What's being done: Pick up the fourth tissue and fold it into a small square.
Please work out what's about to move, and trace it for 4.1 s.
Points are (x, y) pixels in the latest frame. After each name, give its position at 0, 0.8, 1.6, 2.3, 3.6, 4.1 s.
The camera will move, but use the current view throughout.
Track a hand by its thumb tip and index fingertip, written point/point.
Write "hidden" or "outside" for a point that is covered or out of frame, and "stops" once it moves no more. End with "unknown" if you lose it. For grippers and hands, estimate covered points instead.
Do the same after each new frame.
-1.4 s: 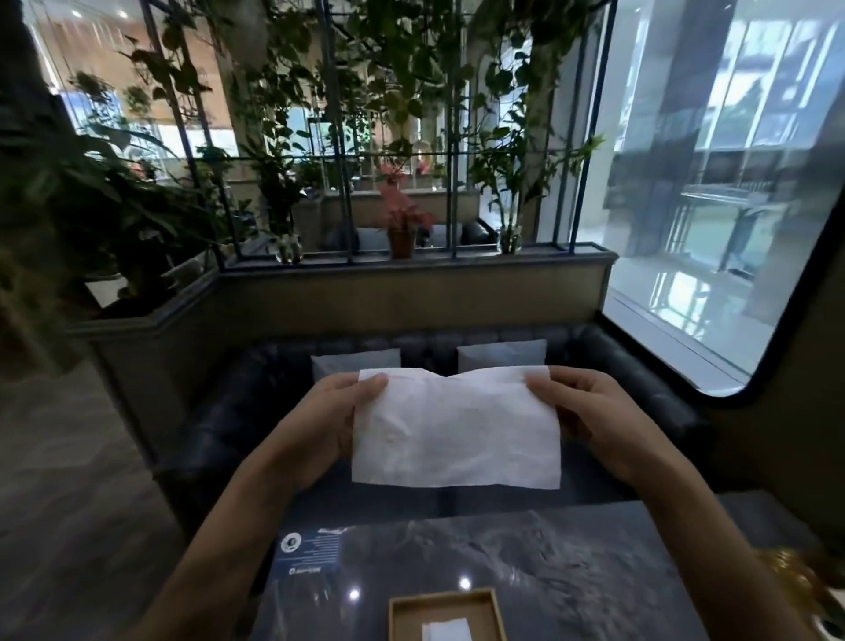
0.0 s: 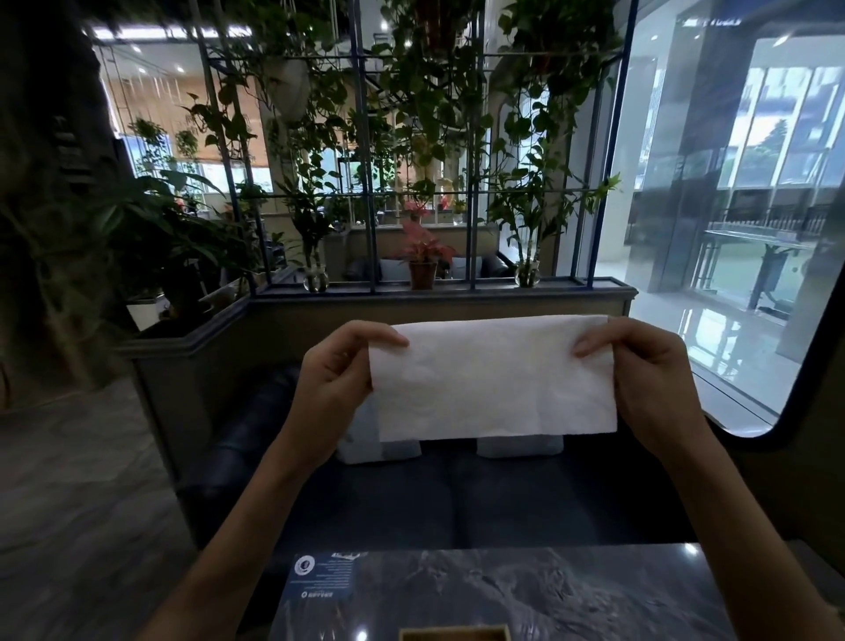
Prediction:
white paper tissue: (494, 378) (499, 425) (479, 391) (487, 404) (464, 385) (442, 379)
left hand: (380, 347)/(403, 341) (459, 397)/(459, 361) (438, 362)/(452, 354) (419, 339)/(455, 349) (428, 379)/(441, 373) (405, 373)/(415, 366)
right hand: (587, 345)/(581, 357) (483, 340)/(442, 341) (508, 360)/(495, 349) (515, 340)/(508, 339) (495, 371)/(476, 372) (473, 372)/(476, 340)

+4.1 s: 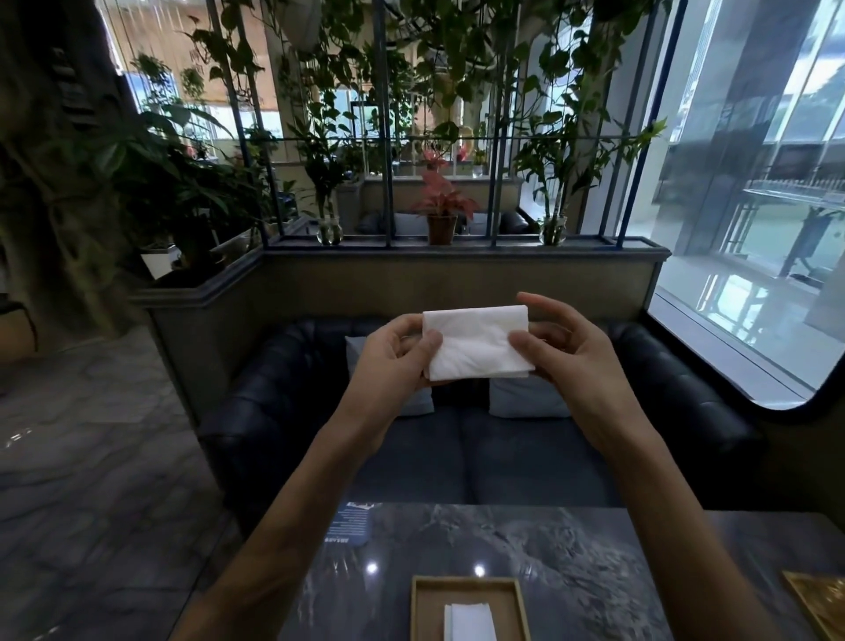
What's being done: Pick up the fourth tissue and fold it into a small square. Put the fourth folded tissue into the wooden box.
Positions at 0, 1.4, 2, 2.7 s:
white paper tissue: (477, 342) (473, 640) stops
left hand: (435, 335)/(446, 327) outside outside/(465, 633) outside/(440, 636)
right hand: (513, 336)/(517, 299) (485, 639)/outside (488, 628)/(487, 639) (495, 625)/(487, 636)

